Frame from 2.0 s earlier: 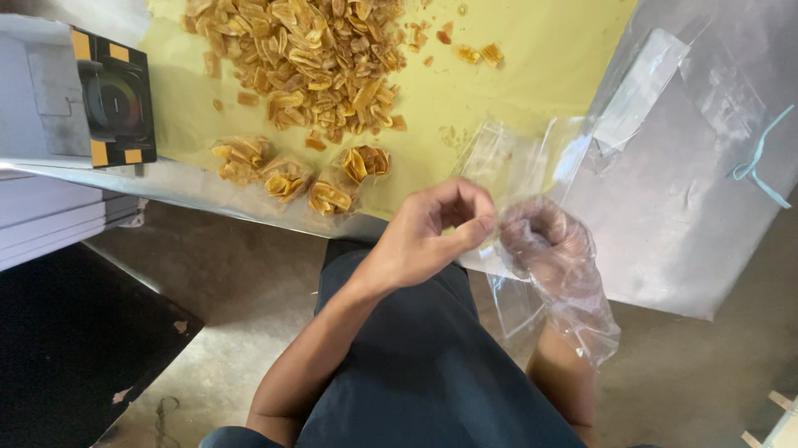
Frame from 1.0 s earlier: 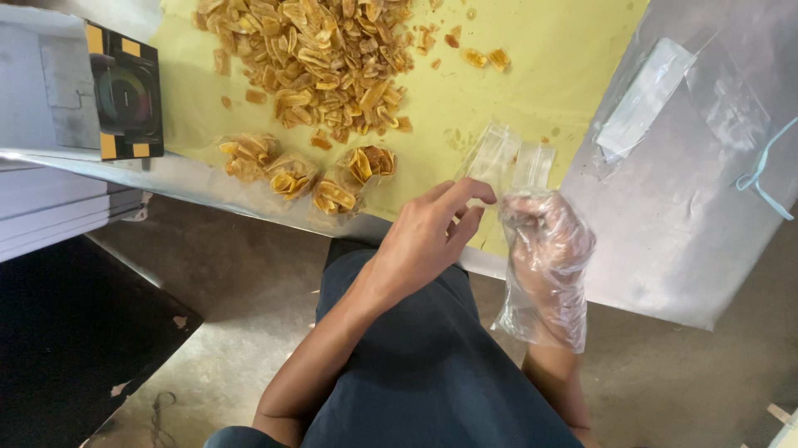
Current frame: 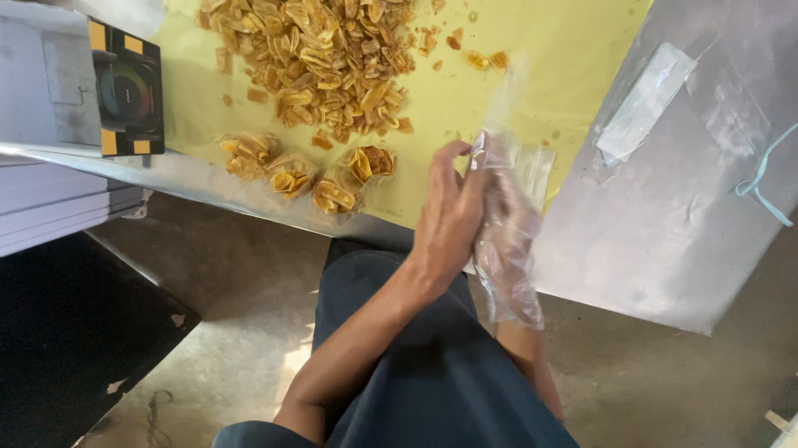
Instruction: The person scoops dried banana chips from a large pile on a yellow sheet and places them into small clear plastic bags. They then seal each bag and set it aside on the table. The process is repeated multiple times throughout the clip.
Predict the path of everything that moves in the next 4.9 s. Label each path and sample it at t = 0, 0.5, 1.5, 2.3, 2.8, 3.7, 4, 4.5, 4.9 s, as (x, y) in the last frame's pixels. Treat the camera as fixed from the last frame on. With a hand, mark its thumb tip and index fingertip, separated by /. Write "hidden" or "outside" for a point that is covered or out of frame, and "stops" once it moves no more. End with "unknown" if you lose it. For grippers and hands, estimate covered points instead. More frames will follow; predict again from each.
small clear plastic bag: (499, 124) (501, 132) (490, 146) (268, 72) (275, 4) outside (309, 12) outside outside
left hand: (472, 193)/(486, 156) (485, 193)/(499, 184) (472, 190)/(476, 182) (264, 127)/(243, 73) (269, 45)/outside (320, 29)/outside (336, 33)/outside outside (290, 23)/outside
right hand: (482, 181)/(488, 154) (512, 150)/(519, 121) (461, 142)/(466, 108) outside outside outside outside outside outside

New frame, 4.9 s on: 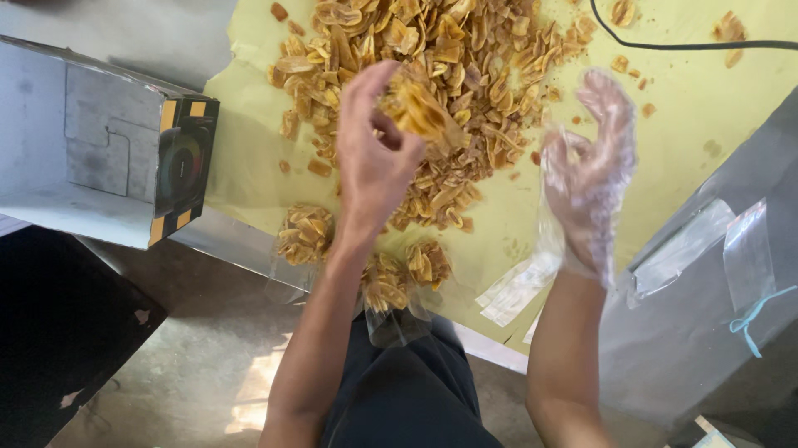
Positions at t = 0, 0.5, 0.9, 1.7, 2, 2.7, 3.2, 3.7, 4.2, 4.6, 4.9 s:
small clear plastic bag: (421, 115) (421, 134) (463, 142) (476, 152) (467, 192) (521, 279) (501, 306) (495, 354) (301, 172) (224, 150) (227, 181)
handful of banana chips: hidden (461, 123) (617, 139) (484, 157) hidden hidden hidden hidden hidden hidden hidden
left hand: (408, 137)/(393, 59) (432, 178)/(431, 97) (470, 178)/(488, 96) (465, 188)/(475, 105) (451, 195)/(482, 116) (504, 304)/(542, 266) (506, 333)/(512, 327) (482, 380)/(516, 363) (286, 201)/(280, 141) (208, 161)/(159, 132) (200, 199)/(180, 185)
right hand: (545, 126)/(588, 80) (443, 142)/(466, 112) (589, 130)/(632, 120) (541, 179)/(591, 120) (508, 182)/(514, 193) (542, 296)/(556, 308) (531, 323)/(539, 325) (564, 349)/(551, 339) (598, 363)/(598, 363) (589, 335)/(589, 333) (521, 270)/(560, 268)

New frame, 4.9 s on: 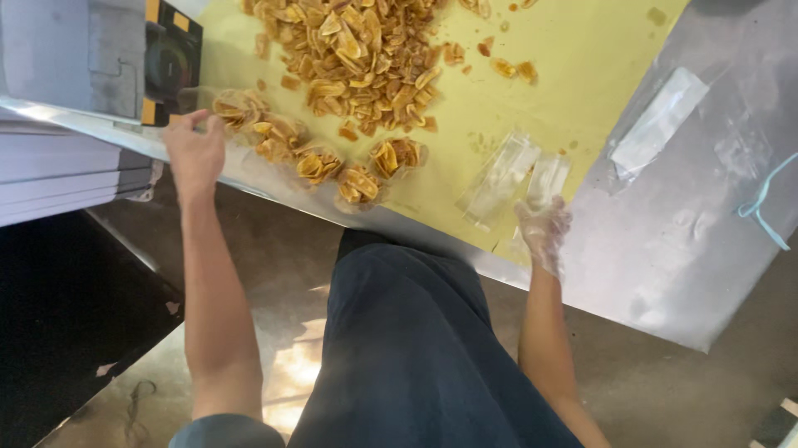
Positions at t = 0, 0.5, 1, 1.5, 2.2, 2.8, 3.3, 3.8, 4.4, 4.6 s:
small clear plastic bag: hidden hidden hidden (552, 211) (563, 247) (565, 258) (576, 264) (577, 269) (564, 264) (549, 303)
left hand: (215, 115)/(201, 106) (380, 169)/(383, 151) (472, 211)/(462, 179) (481, 201)/(481, 201) (543, 239)/(550, 234) (542, 255)/(549, 247) (555, 277)/(560, 276) (552, 279)/(560, 276) (544, 229)/(525, 219) (559, 257)/(555, 232)
right hand: (518, 205)/(556, 196) (526, 211)/(558, 209) (538, 249)/(565, 241) (530, 235)/(564, 211) (591, 224)/(588, 230) (601, 252)/(609, 256) (603, 253)/(601, 256) (604, 255)/(599, 259) (555, 269)/(627, 241) (568, 272)/(584, 254)

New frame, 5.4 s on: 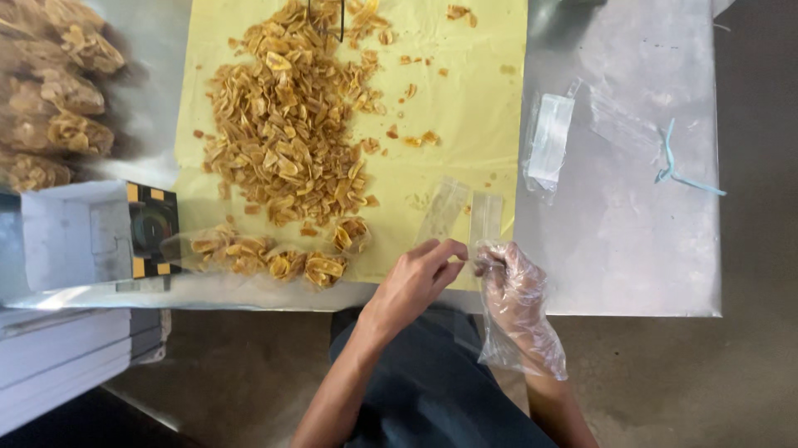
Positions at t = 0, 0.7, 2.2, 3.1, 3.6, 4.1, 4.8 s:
small clear plastic bag: (480, 280) (464, 268) (426, 242) (442, 196) (384, 219) (239, 199) (289, 144)
left hand: (458, 265)/(462, 252) (437, 251)/(436, 241) (404, 239)/(399, 203) (439, 260)/(457, 237) (354, 226)/(358, 213) (242, 235)/(218, 206) (294, 162)/(276, 131)
right hand: (491, 260)/(484, 250) (463, 240)/(462, 240) (414, 244)/(407, 217) (451, 171)/(450, 158) (370, 229)/(367, 214) (324, 202)/(303, 139) (369, 121)/(378, 102)

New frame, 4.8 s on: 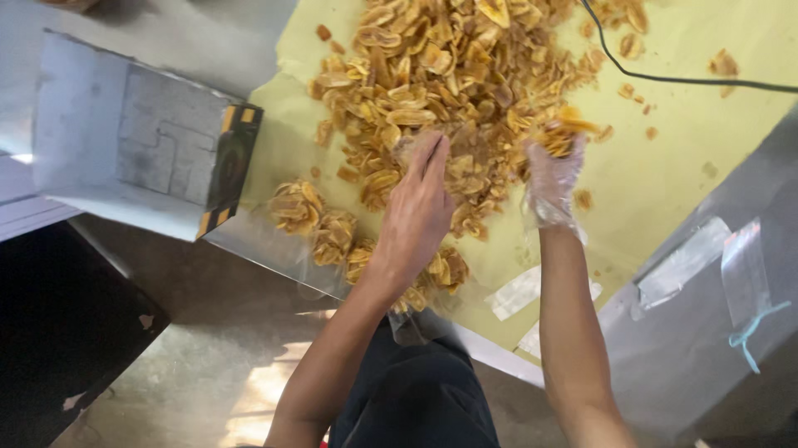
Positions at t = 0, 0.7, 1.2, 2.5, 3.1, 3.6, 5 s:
small clear plastic bag: (443, 156) (485, 148) (453, 140) (477, 154) (463, 139) (456, 147) (537, 196)
handful of banana chips: (559, 133) (507, 171) (447, 142) hidden hidden hidden hidden
handful of banana chips: hidden hidden hidden (512, 157) (456, 139) (447, 147) hidden
left hand: (441, 192)/(441, 135) (460, 188)/(475, 118) (429, 177)/(433, 116) (484, 178)/(484, 116) (440, 169)/(450, 107) (423, 175)/(431, 118) (494, 259)/(529, 203)
right hand: (531, 136)/(556, 116) (477, 176)/(527, 140) (450, 223)/(513, 156) (485, 164)/(537, 134) (520, 167)/(577, 127) (462, 177)/(466, 136) (583, 238)/(580, 254)

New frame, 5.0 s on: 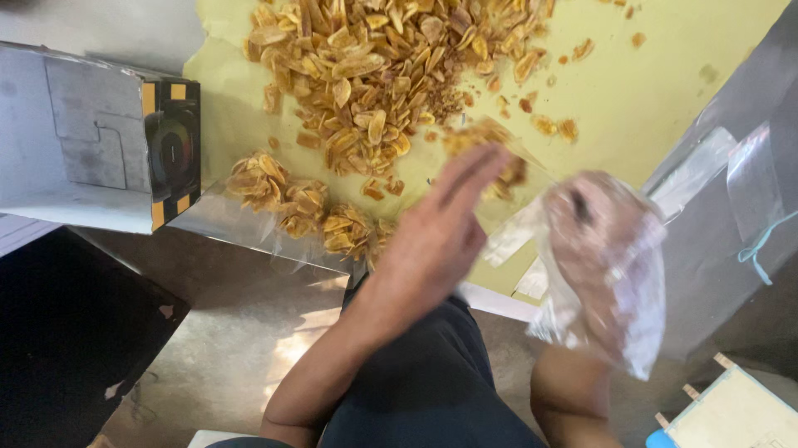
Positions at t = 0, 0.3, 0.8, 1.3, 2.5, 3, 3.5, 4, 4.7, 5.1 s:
small clear plastic bag: (486, 159) (506, 204) (492, 228) (503, 245) (581, 281) stops
small clear plastic bag: hidden hidden hidden hidden (596, 296) (599, 264) (594, 291) (629, 305) (650, 370) (642, 359)
stack of flat clear plastic bags: (536, 276) (536, 276) (536, 276) (585, 275) (695, 342) (622, 275) (700, 316) stops
left hand: (464, 231)/(489, 167) (510, 212)/(521, 197) (504, 236)/(514, 223) (471, 254)/(480, 232) (576, 305)/(575, 295) (592, 294)/(591, 283) (597, 292)/(600, 267) (625, 306)/(642, 273) (653, 370)/(703, 362) (632, 357)/(655, 346)
right hand: (562, 196)/(562, 214) (530, 224)/(540, 227) (526, 242)/(536, 248) (550, 238)/(574, 239) (617, 316)/(593, 301) (597, 267)/(581, 261) (612, 313)/(598, 298) (609, 353)/(604, 355) (648, 343)/(652, 346) (631, 346)/(650, 345)

